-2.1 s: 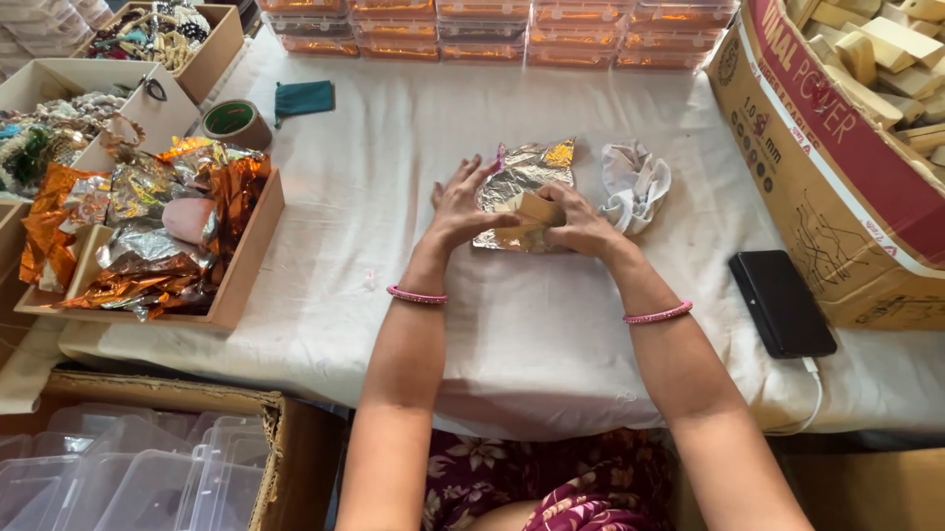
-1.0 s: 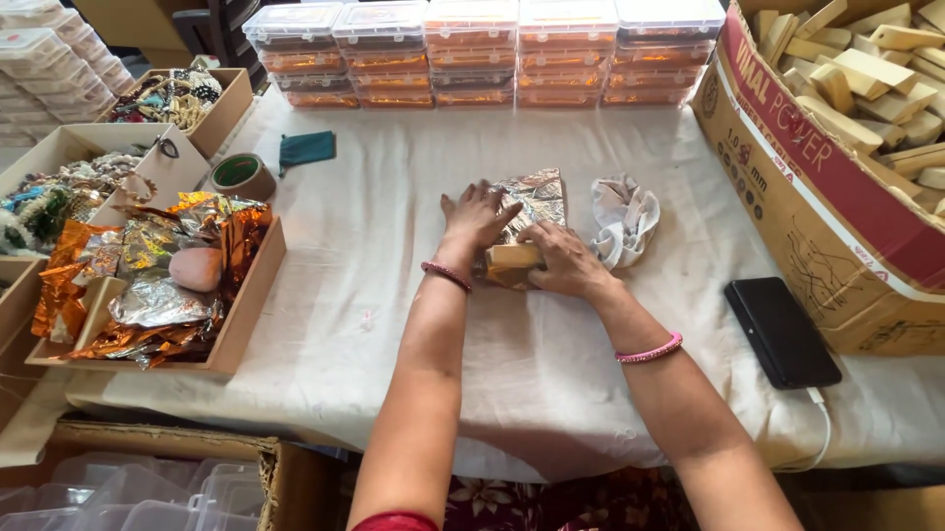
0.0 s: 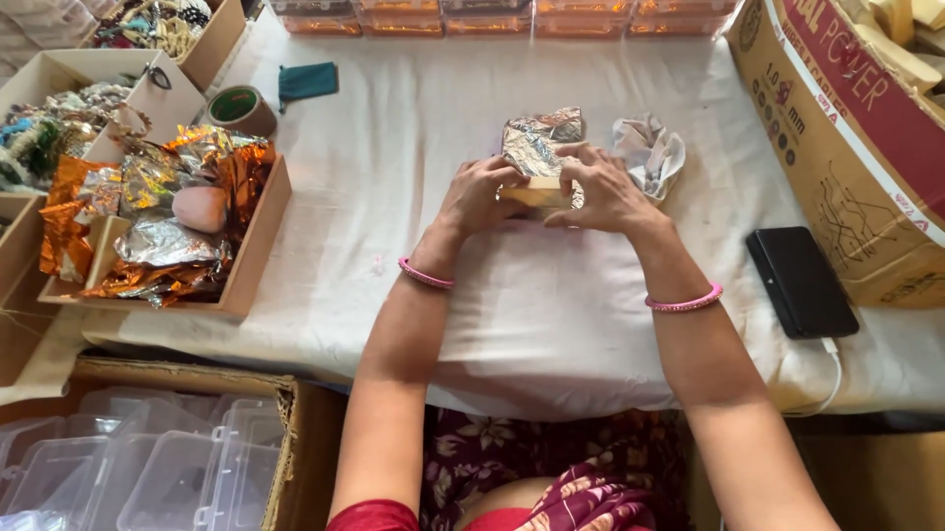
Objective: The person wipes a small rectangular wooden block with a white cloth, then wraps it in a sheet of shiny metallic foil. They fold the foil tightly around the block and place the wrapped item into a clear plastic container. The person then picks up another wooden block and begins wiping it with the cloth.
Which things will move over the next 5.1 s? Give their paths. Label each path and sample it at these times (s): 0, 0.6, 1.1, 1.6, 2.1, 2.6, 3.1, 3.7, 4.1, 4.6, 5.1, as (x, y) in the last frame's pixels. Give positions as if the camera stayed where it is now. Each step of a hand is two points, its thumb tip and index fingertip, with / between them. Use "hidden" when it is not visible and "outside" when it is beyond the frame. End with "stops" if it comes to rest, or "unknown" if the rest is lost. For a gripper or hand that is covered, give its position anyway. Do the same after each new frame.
purple and silver foil wrapper: (540, 155) (540, 153) (542, 157) (543, 169) (535, 167) (538, 164) (534, 171) (540, 183) (547, 195) stops
left hand: (522, 207)/(523, 182) (538, 226)/(531, 187) (531, 202)/(533, 186) (531, 181)/(527, 175) (530, 186)/(524, 181) (547, 222)/(540, 196) (548, 204)/(535, 185) (550, 224)/(541, 197) (532, 232)/(536, 202) (522, 238)/(528, 197) (519, 231)/(524, 196)
right hand: (553, 223)/(565, 189) (564, 206)/(568, 195) (565, 200)/(575, 189) (564, 180)/(571, 176) (538, 210)/(541, 188) (547, 201)/(546, 182) (552, 177)/(549, 180) (553, 203)/(552, 194) (555, 217)/(556, 207) (551, 199)/(556, 206) (550, 203)/(556, 184)

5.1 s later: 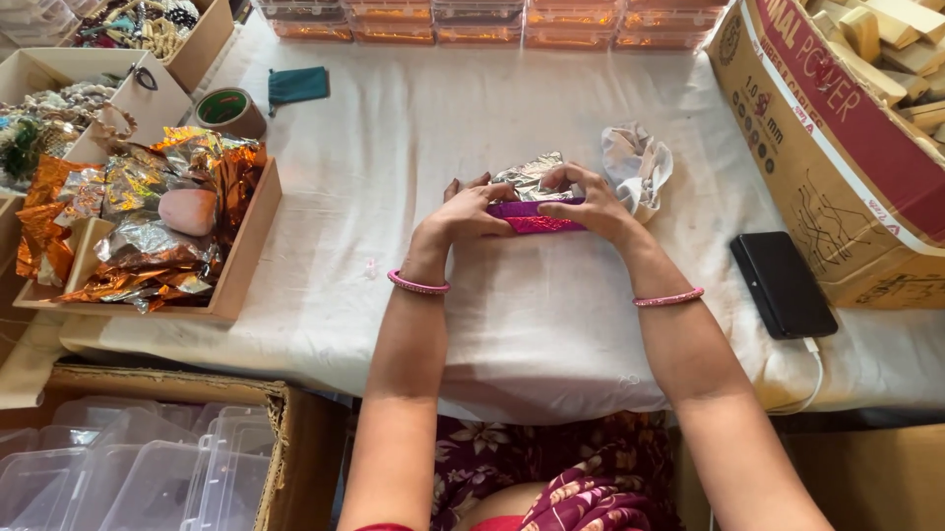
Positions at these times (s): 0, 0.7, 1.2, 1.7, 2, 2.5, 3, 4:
purple and silver foil wrapper: (536, 207) (536, 198) (539, 201) (532, 197) (538, 199) (529, 200) (524, 201) (516, 195)
left hand: (509, 235)/(513, 201) (533, 226)/(517, 192) (527, 227)/(516, 199) (524, 220)/(510, 197) (526, 219)/(515, 195) (521, 206)/(491, 144) (508, 203)/(506, 190) (505, 194)/(512, 185)
right hand: (541, 208)/(546, 189) (546, 219)/(541, 197) (558, 168)/(574, 158) (541, 189)/(543, 165) (536, 203)/(543, 175) (535, 202)/(540, 173) (536, 206)/(529, 189) (532, 207)/(524, 184)

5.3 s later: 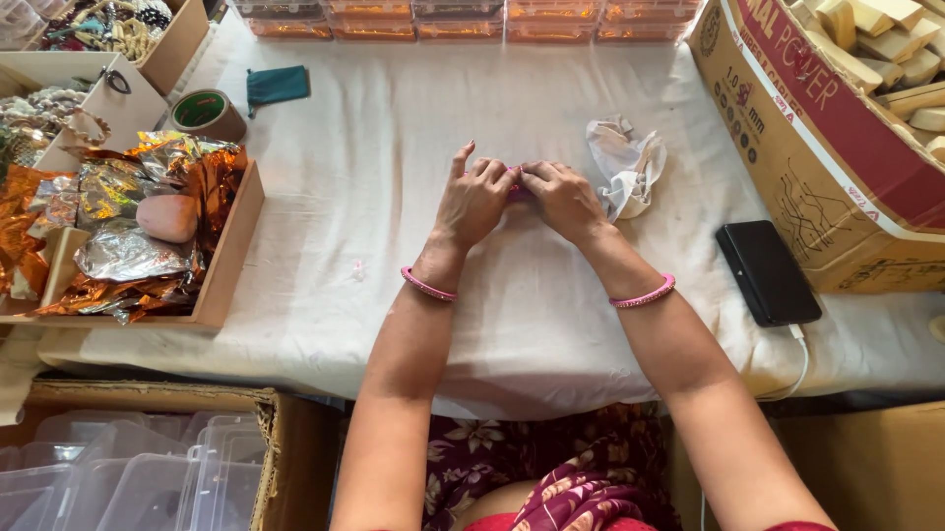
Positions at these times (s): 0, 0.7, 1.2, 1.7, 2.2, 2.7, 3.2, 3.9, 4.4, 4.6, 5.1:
purple and silver foil wrapper: (517, 183) (516, 181) (520, 176) (517, 176) (510, 185) (500, 185) (522, 179) (525, 177) (511, 174) (499, 177) (520, 164)
left hand: (508, 187)/(516, 167) (506, 188)/(505, 177) (521, 195)/(500, 180) (495, 180)/(500, 173) (513, 187)/(508, 175) (496, 183)/(501, 175) (495, 182)/(500, 176) (512, 187)/(518, 172) (516, 177)/(510, 164) (511, 186)/(491, 161) (496, 160)/(474, 126)
right hand: (524, 194)/(519, 174) (534, 190)/(519, 173) (535, 180)/(540, 169) (545, 175)/(537, 177) (521, 190)/(510, 159) (525, 193)/(511, 166) (524, 189)/(537, 156) (527, 195)/(535, 159) (522, 181)/(519, 161) (523, 183)/(517, 165) (530, 180)/(533, 152)

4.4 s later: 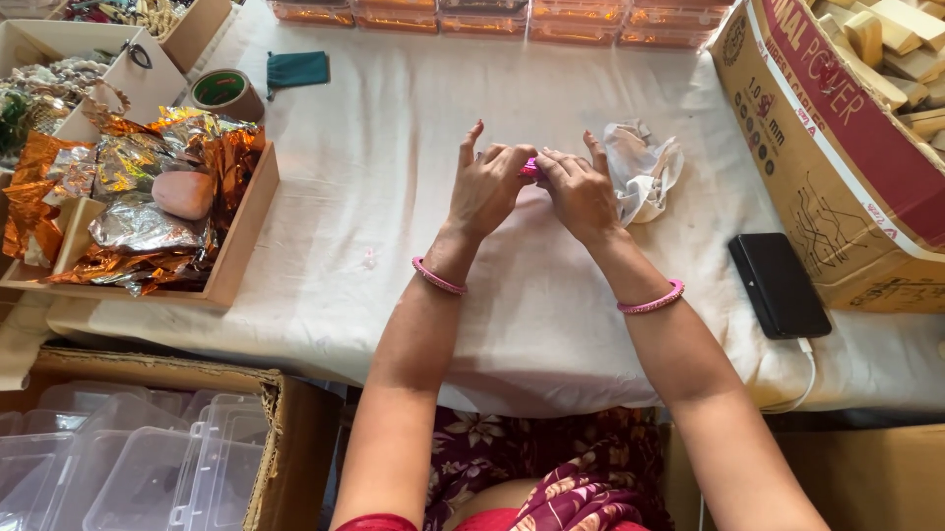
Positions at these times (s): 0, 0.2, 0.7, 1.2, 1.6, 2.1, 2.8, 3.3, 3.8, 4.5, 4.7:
clear plastic hinged container: (224, 463) (224, 463) (224, 463) (224, 463) (224, 463) (224, 463) (224, 463) (224, 463) (222, 486) outside outside
left hand: (536, 173)/(530, 159) (530, 181)/(512, 154) (518, 154)/(497, 118) (536, 180)/(519, 140) (534, 191)/(528, 173) (527, 183)/(526, 168) (421, 205)/(397, 173) (232, 464)/(176, 485) (235, 461)/(201, 399) outside outside

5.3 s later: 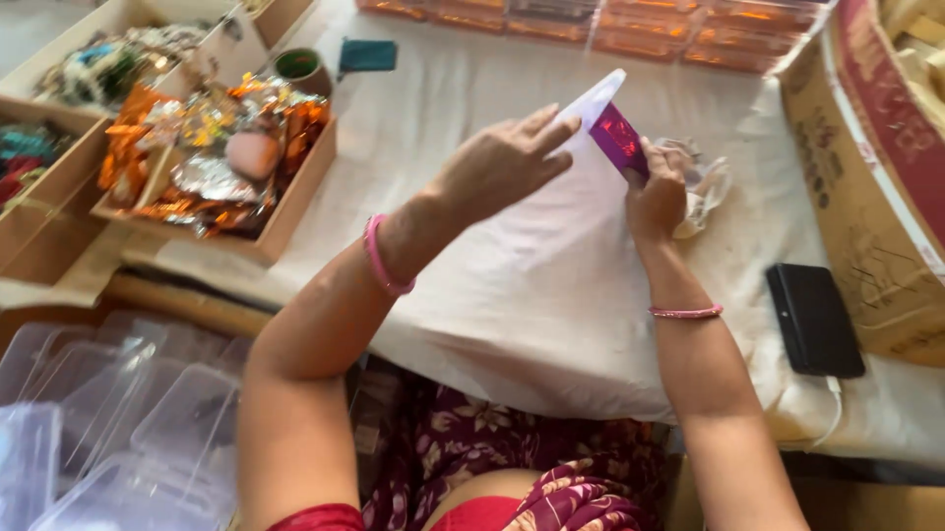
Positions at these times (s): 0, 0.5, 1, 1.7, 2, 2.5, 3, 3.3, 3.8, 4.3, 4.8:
purple and silver foil wrapper: (620, 145) (627, 134) (542, 174) (556, 183) stops
clear plastic hinged container: (579, 125) (547, 138) (567, 145) stops
left hand: (542, 160)/(553, 150) (531, 169)/(506, 122) (501, 145)/(511, 130) (543, 193)/(546, 176) (543, 194)/(542, 175) (532, 180)/(535, 167) (523, 174)/(524, 176) (527, 176)/(528, 179) (528, 179)/(527, 168) (532, 178)/(533, 171) (537, 184)/(546, 177)
right hand: (628, 170)/(645, 137) (631, 164)/(652, 133) (583, 181)/(569, 162) (580, 189)/(567, 167) (580, 183)/(571, 168) (580, 187)/(585, 160) (579, 181)/(605, 146) (579, 182)/(604, 149) (582, 185)/(611, 139) (583, 186)/(585, 167) (585, 183)/(582, 179)

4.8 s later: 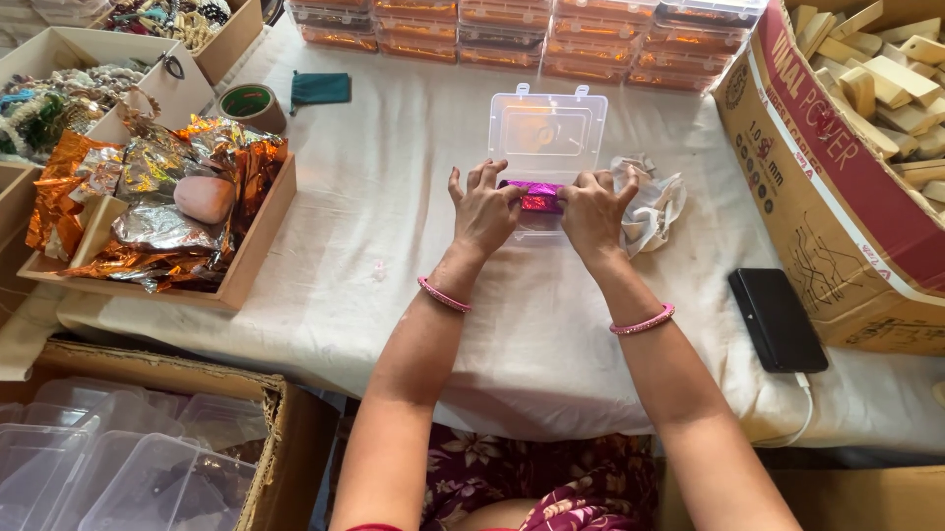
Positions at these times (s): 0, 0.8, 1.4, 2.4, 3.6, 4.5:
purple and silver foil wrapper: (537, 198) (543, 188) (559, 123) (539, 112) stops
clear plastic hinged container: (543, 164) (558, 173) (564, 104) (543, 94) stops
left hand: (517, 203)/(525, 196) (513, 202)/(511, 160) (534, 185)/(513, 160) (519, 204)/(507, 182) (523, 208)/(512, 184) (539, 167)/(544, 149)
right hand: (563, 200)/(560, 196) (537, 234)/(556, 190) (548, 158)/(565, 140) (911, 193)/outside outside (574, 166)/(576, 149)

